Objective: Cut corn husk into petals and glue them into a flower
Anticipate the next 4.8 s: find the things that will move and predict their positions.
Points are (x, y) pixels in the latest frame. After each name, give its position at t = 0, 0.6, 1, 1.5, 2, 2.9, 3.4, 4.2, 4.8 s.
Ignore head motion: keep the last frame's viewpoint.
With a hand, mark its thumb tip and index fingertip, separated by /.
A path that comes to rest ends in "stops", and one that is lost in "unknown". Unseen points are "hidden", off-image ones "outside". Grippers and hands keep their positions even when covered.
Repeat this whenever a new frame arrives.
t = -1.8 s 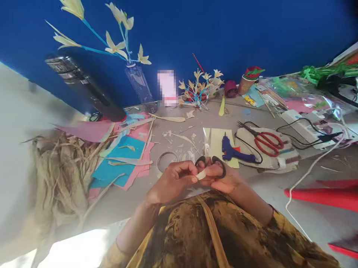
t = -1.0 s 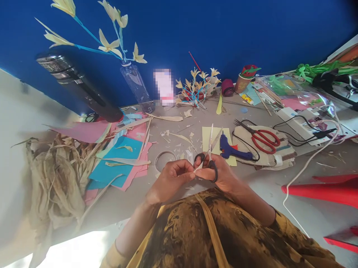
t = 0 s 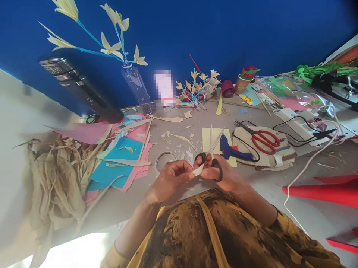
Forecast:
black-handled scissors: (210, 155) (208, 157) (213, 156) (213, 152) (219, 151) (210, 154) (200, 177) (206, 173) (196, 179)
small corn husk petal piece: (198, 170) (197, 171) (197, 169) (197, 170) (198, 171) (184, 164) stops
left hand: (197, 175)/(190, 178) (198, 177)/(192, 181) (197, 174)/(190, 177) (196, 175)/(191, 178) (195, 172)/(192, 175) (184, 164)/(182, 166) (181, 160)/(182, 165) (183, 159)/(179, 162) (184, 157)/(178, 158)
right hand: (203, 172)/(201, 165) (195, 178)/(197, 171) (200, 175)/(201, 168) (203, 166)/(203, 164) (209, 163)/(209, 163) (204, 166)/(200, 169) (201, 196)/(199, 195) (210, 183)/(202, 190) (196, 191)/(203, 199)

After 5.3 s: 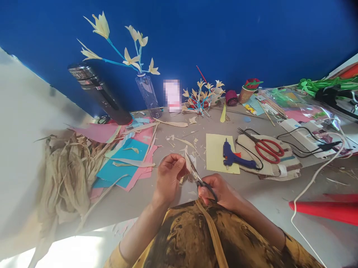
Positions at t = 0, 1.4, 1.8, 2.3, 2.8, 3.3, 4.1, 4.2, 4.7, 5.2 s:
left hand: (186, 159)/(183, 163) (189, 164)/(187, 168) (189, 166)/(187, 171) (189, 166)/(187, 171) (188, 166)/(185, 168) (190, 168)/(186, 172) (191, 166)/(186, 171) (189, 165)/(185, 169) (189, 167)/(185, 169) (187, 168)/(184, 170)
right hand: (196, 192)/(206, 202) (195, 193)/(206, 202) (194, 195)/(205, 203) (195, 193)/(210, 203) (196, 192)/(209, 202) (197, 199)/(209, 203) (198, 198)/(211, 204) (199, 198)/(212, 203) (199, 200)/(212, 204) (199, 204)/(212, 206)

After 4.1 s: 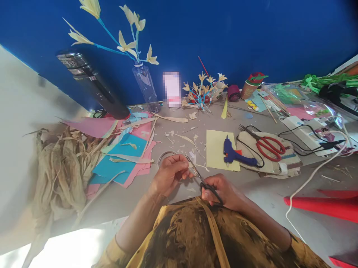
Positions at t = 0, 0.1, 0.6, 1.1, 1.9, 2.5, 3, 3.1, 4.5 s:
black-handled scissors: (201, 180) (202, 180) (202, 181) (202, 183) (201, 185) (203, 186) (216, 162) (216, 161) (206, 182)
small corn husk petal piece: (189, 167) (189, 166) (188, 164) (187, 167) (187, 172) (188, 174) (194, 169) stops
left hand: (191, 163)/(186, 169) (189, 163)/(184, 167) (189, 164)/(185, 166) (187, 166)/(183, 167) (189, 170)/(185, 174) (189, 171)/(185, 176) (194, 168)/(190, 170) stops
right hand: (198, 196)/(211, 201) (199, 196)/(212, 201) (199, 198)/(212, 202) (199, 202)/(212, 204) (199, 204)/(213, 206) (200, 203)/(214, 207) (202, 177)/(202, 174) (200, 174)/(202, 169) (205, 200)/(209, 203)

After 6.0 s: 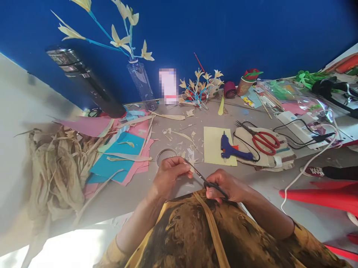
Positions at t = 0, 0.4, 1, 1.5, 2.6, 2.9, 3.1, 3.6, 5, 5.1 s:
black-handled scissors: (204, 179) (204, 179) (214, 155) (214, 151) (212, 150) (209, 154) (212, 150) (211, 153) (209, 174) (208, 173)
small corn husk petal piece: (191, 170) (192, 168) (196, 166) (198, 166) (197, 170) (197, 174) (199, 173) (201, 176) (192, 120) (192, 114)
left hand: (192, 167)/(188, 172) (192, 166)/(189, 171) (193, 162)/(191, 166) (197, 169)/(194, 172) (195, 171)/(193, 175) (197, 175)/(194, 180) (198, 175)/(194, 179) (199, 178)/(195, 180) (193, 125)/(190, 127) (191, 119)/(189, 123)
right hand: (205, 197)/(216, 201) (205, 194)/(215, 201) (199, 168)/(200, 163) (201, 163)/(203, 161) (202, 165)/(201, 160) (199, 174)/(199, 170) (204, 167)/(204, 167) (205, 172)/(205, 169) (204, 175)/(207, 175) (205, 175)/(206, 175)

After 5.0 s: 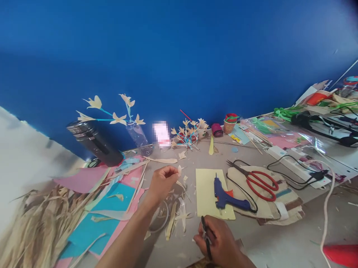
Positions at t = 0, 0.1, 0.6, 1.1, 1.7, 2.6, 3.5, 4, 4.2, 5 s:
black-handled scissors: (206, 235) (205, 233) (207, 232) (213, 232) (211, 229) (207, 205) (196, 214) (195, 215) (198, 215) (202, 212)
small corn husk petal piece: (180, 170) (181, 162) (183, 153) (183, 157) stops
pale corn husk strip: (171, 222) (171, 222) (171, 222) (171, 222) (178, 217) (188, 236) (183, 240) (180, 245) (184, 247) (185, 238)
left hand: (181, 175)/(179, 177) (180, 167)/(179, 170) (177, 157)/(179, 156) (163, 199)/(165, 204) (170, 227)/(170, 236) (185, 239)/(181, 244) (182, 244)/(180, 246) (180, 249)/(178, 250) (180, 253)/(179, 255) (182, 243)/(182, 246)
right hand: (200, 237)/(203, 236) (201, 236)/(203, 236) (204, 238)/(204, 236) (203, 235)/(208, 235) (200, 234)/(206, 230) (197, 223)/(202, 219) (181, 243)/(188, 234) (180, 246)/(186, 236) (186, 248)/(189, 239) (190, 236)/(193, 228)

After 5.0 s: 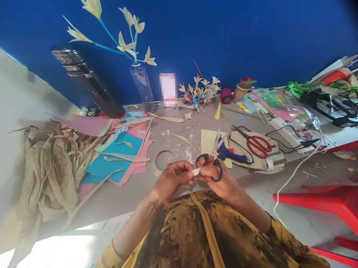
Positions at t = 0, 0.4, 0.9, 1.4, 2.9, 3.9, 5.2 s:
black-handled scissors: (213, 156) (212, 157) (196, 168) (193, 168) (200, 164) (214, 158) (212, 164)
pale corn husk strip: (196, 172) (191, 165) (185, 162) (187, 160) (187, 163) (200, 165) (195, 164)
left hand: (196, 173)/(193, 177) (191, 166)/(186, 170) (191, 157)/(187, 161) (190, 157)/(186, 159) (190, 158)/(185, 163) (200, 171)/(196, 173) (193, 168)/(190, 170)
right hand: (201, 170)/(202, 167) (199, 170)/(201, 168) (194, 177)/(193, 187) (190, 175)/(195, 187) (192, 171)/(198, 183) (200, 167)/(202, 164) (209, 177)/(204, 175)

